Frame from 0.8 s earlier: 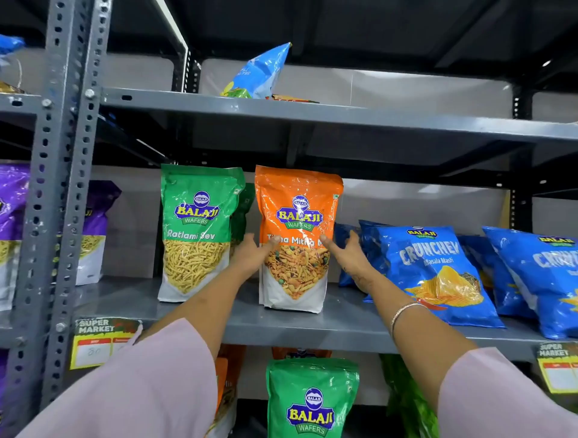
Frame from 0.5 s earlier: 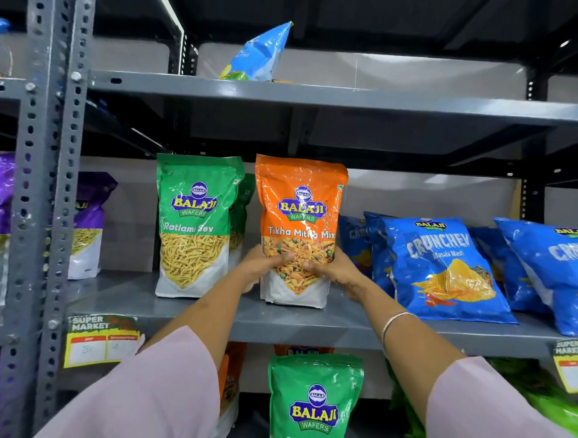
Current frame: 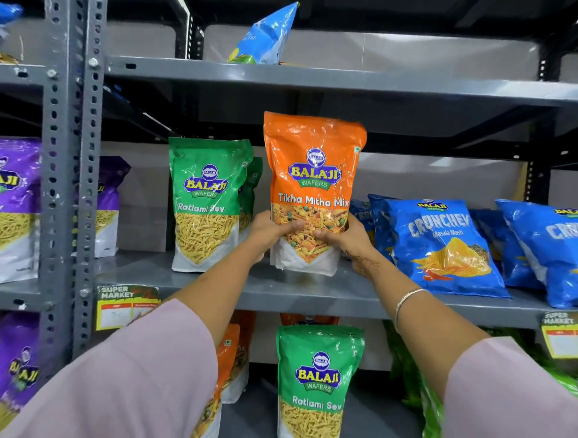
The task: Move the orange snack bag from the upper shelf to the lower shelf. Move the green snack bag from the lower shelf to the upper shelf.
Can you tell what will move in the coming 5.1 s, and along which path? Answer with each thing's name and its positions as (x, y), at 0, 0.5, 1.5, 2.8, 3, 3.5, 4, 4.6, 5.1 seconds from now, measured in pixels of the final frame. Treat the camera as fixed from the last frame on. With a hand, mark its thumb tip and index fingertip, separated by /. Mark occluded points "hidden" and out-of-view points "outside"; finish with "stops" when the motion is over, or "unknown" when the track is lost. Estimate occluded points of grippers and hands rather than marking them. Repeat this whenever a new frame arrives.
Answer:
orange Balaji Tikha Mitha Mix snack bag: (311, 193) (340, 200) (399, 403) (398, 393) stops
green Balaji Ratlami Sev snack bag: (316, 388) (316, 388) (316, 388) (312, 383) (313, 384) (285, 392) (277, 376) (318, 177) (315, 205)
left hand: (305, 223)/(291, 215) (335, 251)/(309, 238) outside/(372, 425) outside/(290, 421) (305, 437)/(288, 422) outside/(253, 433) outside (307, 237)/(267, 239) (309, 241)/(285, 246)
right hand: (311, 235)/(326, 217) (346, 266)/(363, 238) outside/(417, 425) outside/(334, 420) outside/(327, 417) outside/(304, 431) outside/(296, 424) (325, 249)/(330, 236) (321, 249)/(326, 242)

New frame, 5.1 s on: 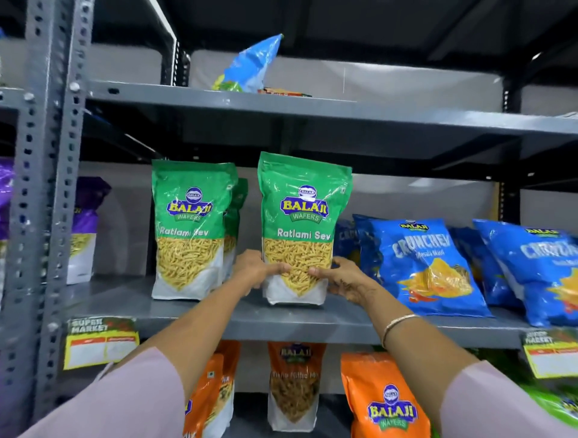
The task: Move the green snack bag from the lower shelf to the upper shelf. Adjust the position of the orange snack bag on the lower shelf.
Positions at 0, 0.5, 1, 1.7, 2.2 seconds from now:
orange Balaji Tikha Mitha Mix snack bag: (388, 414) (388, 414) (388, 414) (385, 426) (337, 412)
green Balaji Ratlami Sev snack bag: (301, 228) (294, 234) stops
left hand: (295, 266)/(271, 271) (286, 269)/(256, 263) (276, 318)/(257, 289) outside outside/(317, 435)
right hand: (307, 274)/(313, 266) (303, 275)/(313, 270) (386, 295)/(423, 279) outside outside/(361, 426)

